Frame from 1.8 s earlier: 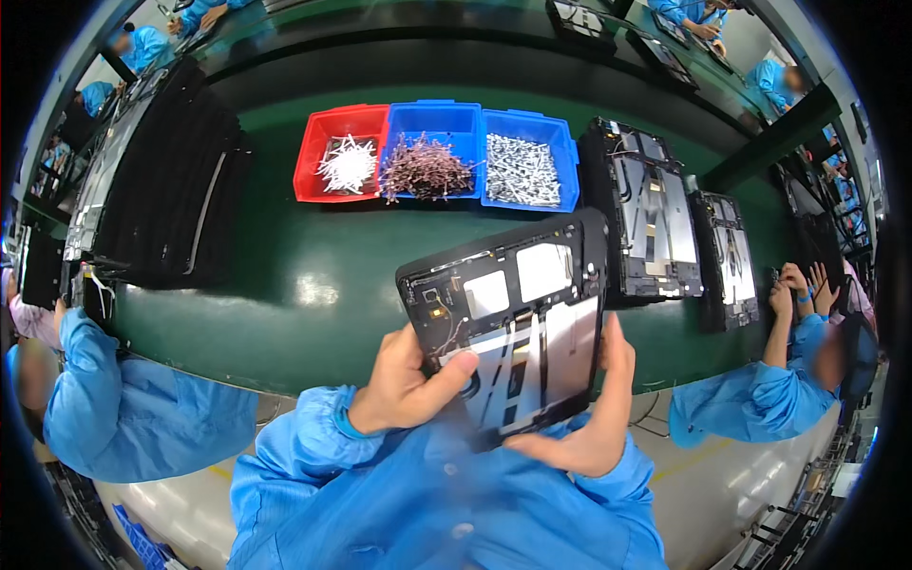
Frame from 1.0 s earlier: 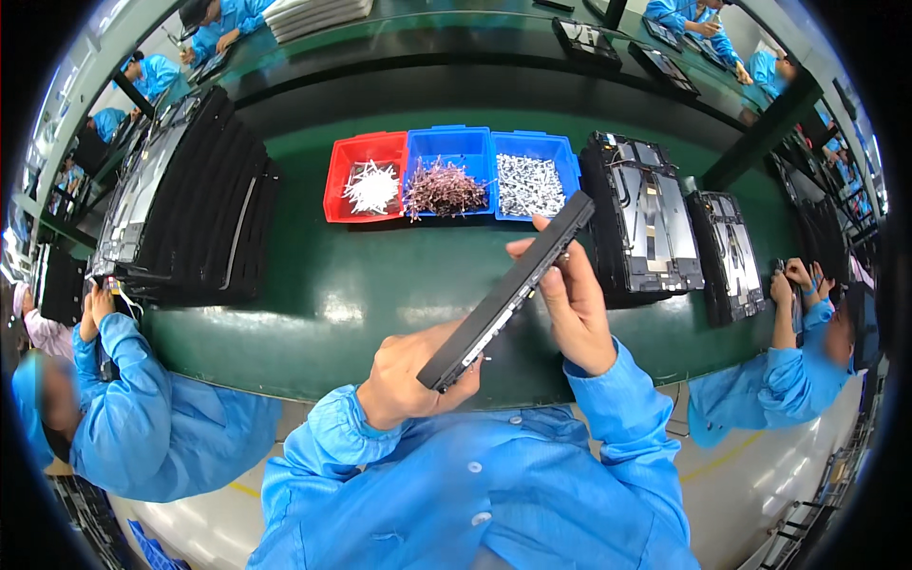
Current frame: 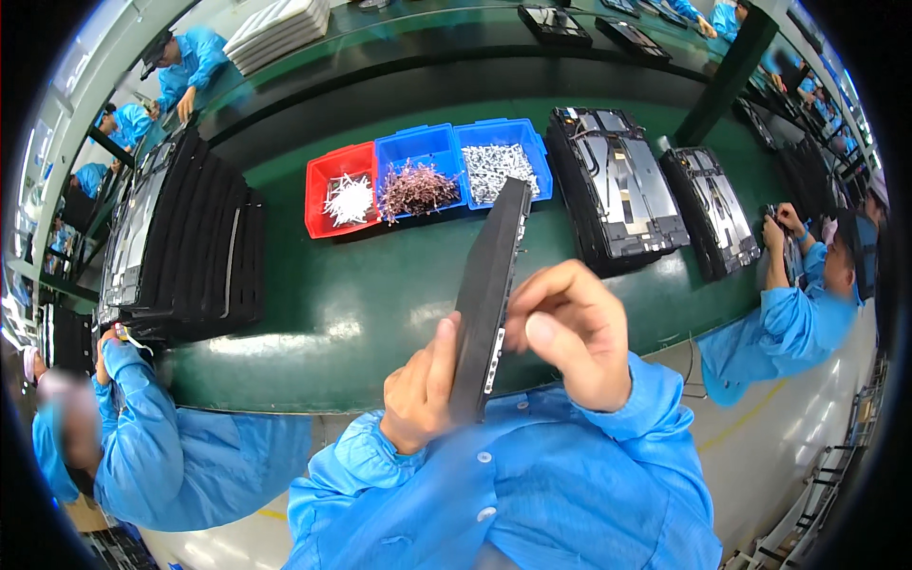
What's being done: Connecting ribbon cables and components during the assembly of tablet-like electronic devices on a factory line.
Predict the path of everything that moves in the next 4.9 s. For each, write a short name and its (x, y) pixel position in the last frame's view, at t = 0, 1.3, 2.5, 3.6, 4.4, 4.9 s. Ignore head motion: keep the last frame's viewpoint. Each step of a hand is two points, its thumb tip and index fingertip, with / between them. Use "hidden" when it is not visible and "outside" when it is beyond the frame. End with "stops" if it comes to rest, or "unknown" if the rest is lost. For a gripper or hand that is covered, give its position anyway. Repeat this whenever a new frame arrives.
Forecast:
open black tablet with white tape: (489, 299) (488, 302) (428, 369) (481, 322) stops
left hand: (470, 352)/(452, 321) (483, 364)/(456, 330) (448, 331)/(481, 311) (424, 303)/(419, 299) (437, 303)/(428, 300) (436, 307)/(425, 304)
right hand: (524, 329)/(521, 305) (500, 388)/(502, 330) (466, 438)/(440, 439) (454, 295)/(447, 283) (469, 297)/(461, 290) (459, 265)/(460, 257)

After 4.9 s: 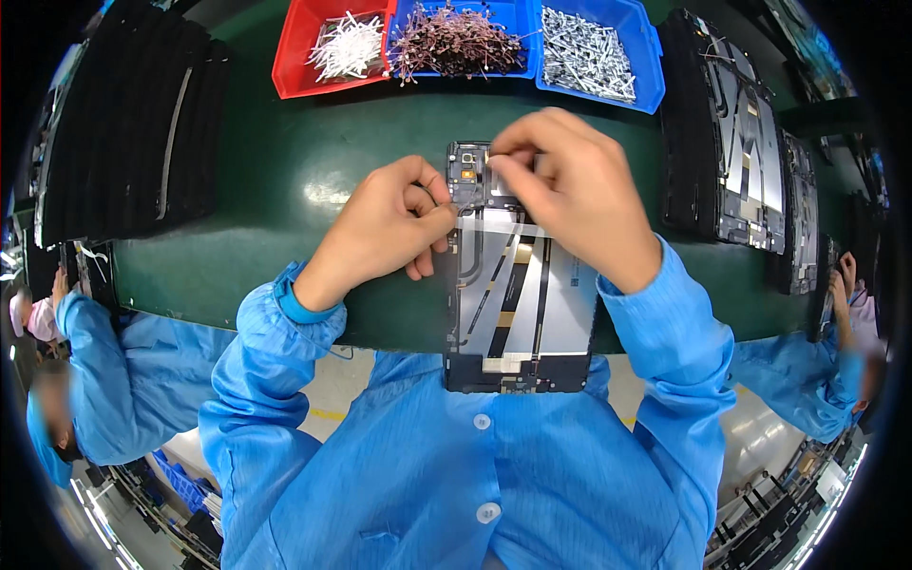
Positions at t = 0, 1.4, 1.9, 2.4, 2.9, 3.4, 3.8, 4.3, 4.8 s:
open black tablet with white tape: (523, 268) (753, 137) stops
open black tablet: (801, 214) (801, 214) (822, 207) (539, 273) (526, 284) (525, 278) (526, 280) (522, 277) (491, 331)
left hand: (454, 214)/(439, 206) (460, 278)/(472, 256) (472, 298)/(486, 278) (479, 282)/(465, 230) (441, 240)/(437, 197) (444, 232)/(435, 210) (451, 231)/(440, 208) (446, 245)/(430, 218) (461, 254)/(485, 222)
right hand: (505, 165)/(509, 154) (791, 135)/(790, 133) (796, 230)/(828, 204) (508, 358)/(623, 254) (504, 247)/(507, 223) (485, 224)/(494, 213) (494, 227)/(504, 216) (578, 181)/(576, 163) (540, 393)/(526, 341)

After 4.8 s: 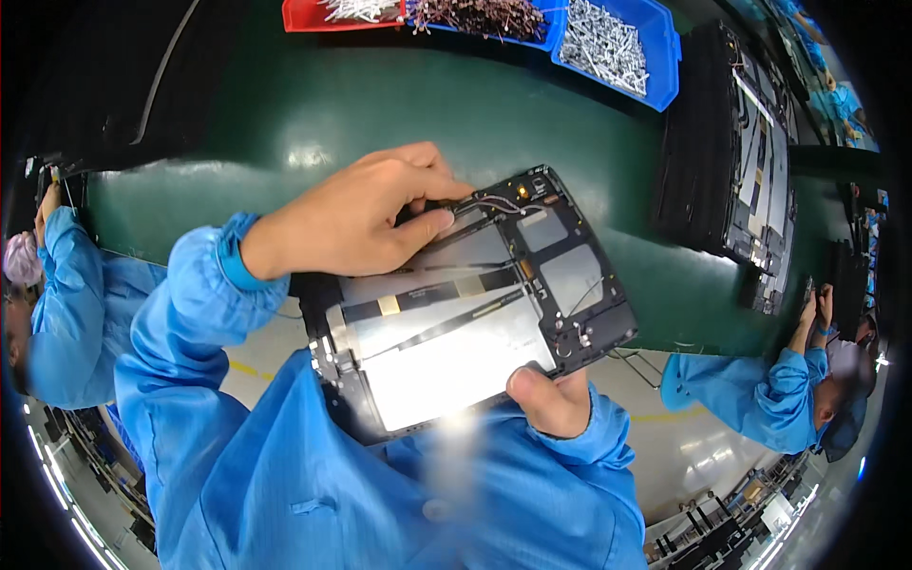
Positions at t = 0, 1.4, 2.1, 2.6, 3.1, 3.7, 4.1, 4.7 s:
open black tablet: (463, 302) (528, 206) (477, 161) (506, 190) (518, 116) (783, 167) (775, 170) (775, 170)
open black tablet: hidden (812, 88) (812, 88) (812, 88) (812, 88) (812, 88) (812, 88) (729, 21)
left hand: (441, 216)/(472, 187) (506, 320)/(515, 244) (485, 258)/(491, 228) (504, 270)/(516, 243) (481, 275)/(468, 171) (762, 179)/(725, 97) (733, 182)/(696, 110) (493, 215)/(500, 191)
right hand: (508, 375)/(499, 318) (616, 201)/(626, 126) (583, 384)/(590, 300) (579, 379)/(602, 292) (730, 353)/(832, 252) (802, 201)/(792, 177) (804, 144)/(782, 140) (757, 84)/(747, 76)

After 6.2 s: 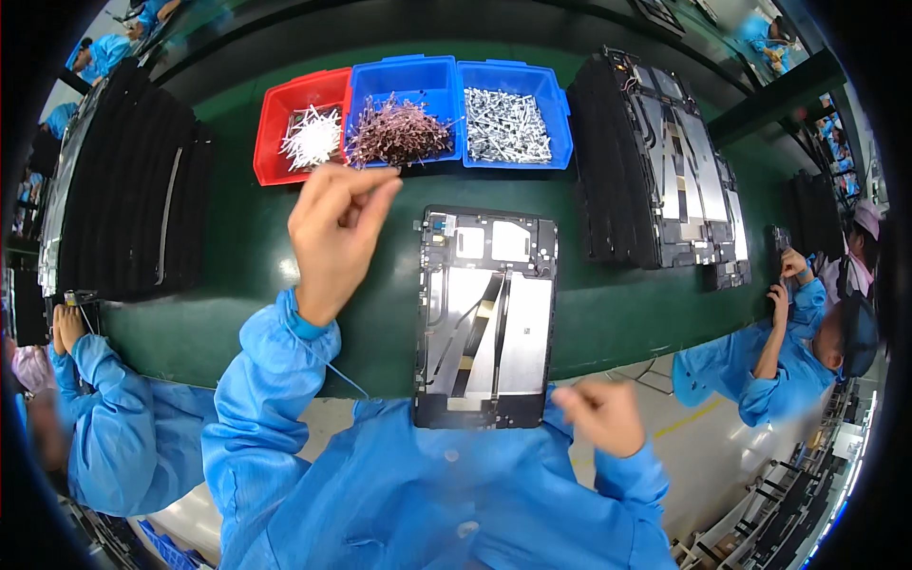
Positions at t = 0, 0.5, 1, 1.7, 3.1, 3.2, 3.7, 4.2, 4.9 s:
thin pink wire: (406, 172) (463, 305) (444, 304) (430, 273) (425, 272) (425, 272) (431, 272) (440, 265) hidden
left hand: (389, 187)/(389, 171) (446, 342)/(457, 322) (431, 310)/(439, 296) (405, 276)/(400, 249) (415, 278)/(403, 275) (415, 278)/(405, 274) (413, 276)/(408, 271) (426, 271)/(415, 264) (421, 254)/(411, 256)
right hand: (553, 400)/(561, 409) (462, 294)/(453, 286) (455, 315)/(449, 304) (447, 286)/(451, 277) (440, 288)/(441, 279) (441, 288)/(442, 279) (451, 282)/(458, 276) (470, 235)/(476, 233) (517, 132)/(519, 130)

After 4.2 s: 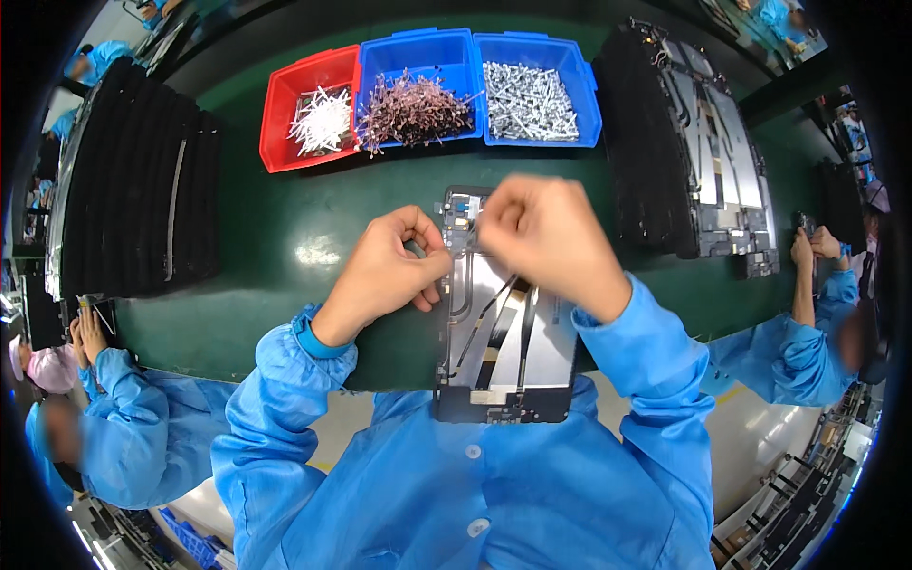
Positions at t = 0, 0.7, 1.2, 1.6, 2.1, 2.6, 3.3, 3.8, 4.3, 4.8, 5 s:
open black tablet: (509, 305) (509, 305) (509, 305) (509, 305) (509, 305) (480, 328) (388, 216) (392, 219) (398, 226) (400, 227) (405, 233)
small silver button strip: hidden (537, 105) (468, 232) (461, 250) (559, 270) (538, 295) (431, 368) (430, 369) (440, 378) (444, 372) (453, 372)
left hand: (448, 258)/(437, 250) (443, 239)/(432, 242) (443, 215)/(443, 216) (441, 235)/(448, 250) (355, 193)/(347, 180) (466, 318)/(475, 296) (421, 297)/(413, 283) (422, 304)/(410, 285) (424, 302)/(406, 275) (429, 302)/(403, 266) (422, 305)/(388, 263)
right hand: (495, 219)/(501, 216) (542, 108)/(544, 107) (484, 253)/(486, 239) (477, 259)/(481, 246) (570, 268)/(571, 259) (548, 296)/(551, 284) (445, 367)/(447, 356) (434, 370)/(441, 348) (445, 372)/(459, 361) (454, 348)/(451, 317) (448, 340)/(443, 301)

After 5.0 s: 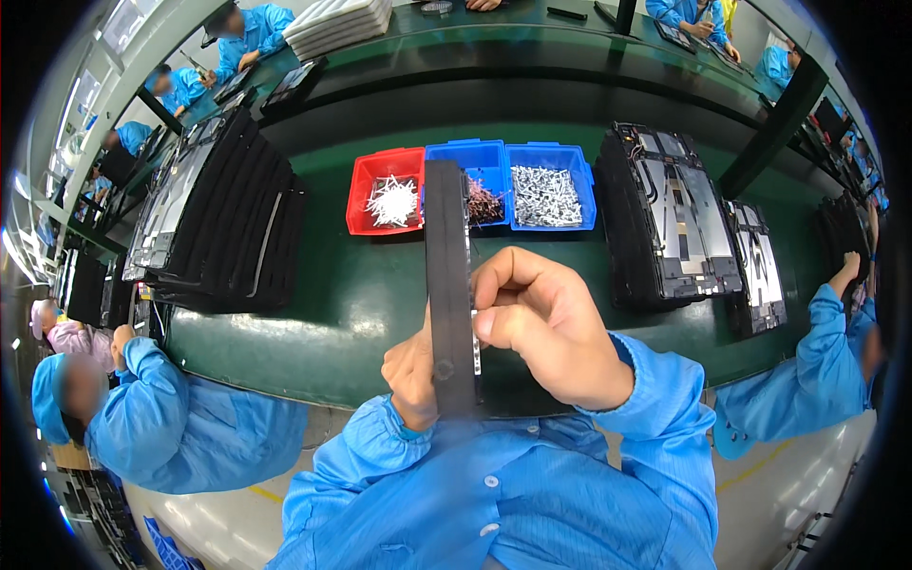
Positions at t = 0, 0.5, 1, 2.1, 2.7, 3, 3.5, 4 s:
open black tablet: (452, 288) (450, 289) (675, 221) (694, 208) stops
open black tablet: (757, 264) (757, 264) (757, 264) (806, 253) (552, 358) (541, 350) (523, 360) (523, 360)
thin pink wire: hidden hidden hidden hidden (452, 208) (447, 198) (483, 319) (474, 340)
left hand: (459, 341)/(438, 304) (462, 349)/(453, 317) (649, 236)/(626, 208) (487, 288)/(488, 270) (450, 215)/(446, 207) (438, 208)/(436, 200) (467, 323)/(470, 312) (454, 348)/(462, 336)
right hand: (475, 319)/(474, 301) (504, 374)/(519, 314) (740, 248)/(726, 222) (781, 303)/(809, 266) (551, 442)/(604, 350) (526, 407)/(595, 343) (519, 371)/(528, 315) (487, 346)/(484, 334)

